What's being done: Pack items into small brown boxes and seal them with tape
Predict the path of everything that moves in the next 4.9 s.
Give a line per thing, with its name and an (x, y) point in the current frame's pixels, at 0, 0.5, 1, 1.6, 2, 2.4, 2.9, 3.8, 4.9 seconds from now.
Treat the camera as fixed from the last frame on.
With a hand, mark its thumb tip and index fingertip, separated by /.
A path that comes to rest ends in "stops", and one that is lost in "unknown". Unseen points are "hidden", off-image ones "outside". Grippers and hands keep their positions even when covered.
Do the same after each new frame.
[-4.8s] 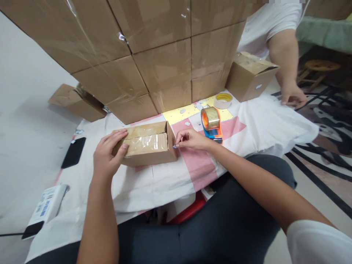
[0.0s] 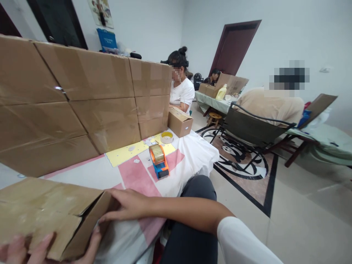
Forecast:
small taped brown cardboard box: (52, 216) (50, 218) (47, 217) (71, 173) (216, 129) (201, 131) (196, 128) hidden hidden
right hand: (96, 231)/(94, 196) (96, 233)/(92, 193) (98, 228)/(95, 194) (120, 196)/(123, 170) (217, 151)/(218, 143) (204, 145)/(205, 139) (208, 139)/(209, 142) outside outside

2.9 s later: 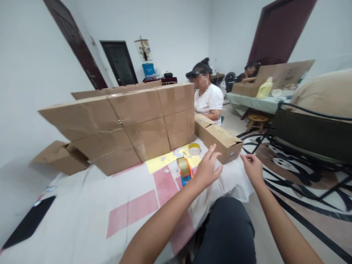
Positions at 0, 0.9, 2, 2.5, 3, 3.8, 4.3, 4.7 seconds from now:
small brown cardboard box with notched flaps: (62, 158) (51, 155) (68, 153) outside (47, 203) (123, 199) stops
white and green drink carton: hidden (77, 151) (93, 155) (106, 166) (132, 187) (155, 166) (157, 164) (142, 163)
left hand: (220, 166)/(222, 156) (73, 159)/(50, 165) (58, 162)/(64, 159) outside (35, 218)/(59, 206) outside outside (65, 250)/(69, 259)
right hand: (241, 154)/(244, 158) (73, 167)/(74, 159) (90, 163)/(92, 157) unknown

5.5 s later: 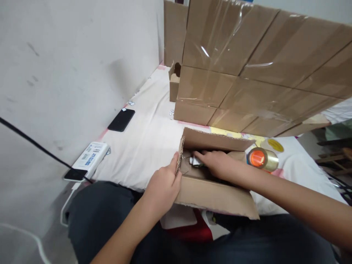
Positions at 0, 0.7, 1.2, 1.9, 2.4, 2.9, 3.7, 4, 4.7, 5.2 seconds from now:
small brown cardboard box with notched flaps: (213, 176) (209, 167) (209, 166) (212, 160) (213, 160) (213, 162) (213, 162) (212, 161) (212, 161) (214, 163)
orange and blue tape dispenser: (262, 160) (262, 160) (262, 160) (262, 160) (262, 160) (262, 160) (259, 168) (257, 168) (264, 166) (272, 171)
left hand: (180, 168)/(180, 153) (183, 165)/(183, 144) (182, 206)/(187, 153) (195, 167)/(191, 151) (195, 167)/(195, 151) (195, 167)/(195, 153) (194, 167)/(195, 151) (193, 167)/(194, 151) stops
right hand: (210, 163)/(194, 155) (251, 157)/(245, 150) (241, 185)/(238, 163) (241, 162)/(249, 139) (244, 162)/(238, 156) (250, 162)/(240, 155) (263, 156)/(261, 158) (263, 157)/(263, 156) (285, 160)/(279, 157) (288, 163)/(285, 163)

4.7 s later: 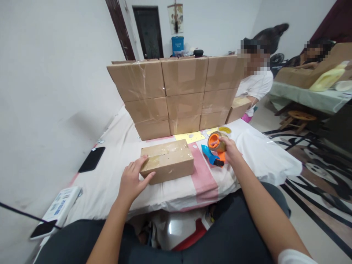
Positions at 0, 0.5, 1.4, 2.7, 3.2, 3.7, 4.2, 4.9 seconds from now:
orange and blue tape dispenser: (215, 149) (220, 150) (216, 155) (212, 156) stops
right hand: (218, 138)/(217, 138) (218, 139)/(219, 140) (211, 140)/(211, 144) (208, 141)/(207, 146) stops

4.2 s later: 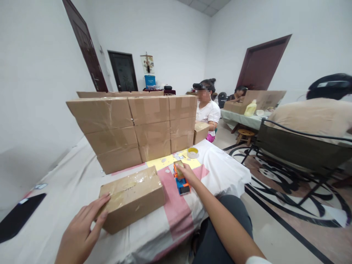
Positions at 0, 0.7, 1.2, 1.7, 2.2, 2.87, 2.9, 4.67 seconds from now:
orange and blue tape dispenser: (181, 178) (181, 178) (181, 178) (181, 178) (181, 178) (181, 178) (181, 178) (191, 172)
left hand: (107, 213)/(109, 198) (106, 213)/(109, 198) (106, 213)/(109, 198) (106, 213)/(109, 198) (106, 213)/(109, 198) (104, 213)/(109, 198) (104, 213)/(109, 198) (190, 176)/(188, 180)
right hand: (176, 164)/(176, 168) (176, 164)/(176, 169) (175, 164)/(176, 168) (175, 164)/(176, 168) (175, 164)/(176, 168) (176, 165)/(177, 168) (176, 165)/(177, 168) (195, 157)/(191, 167)

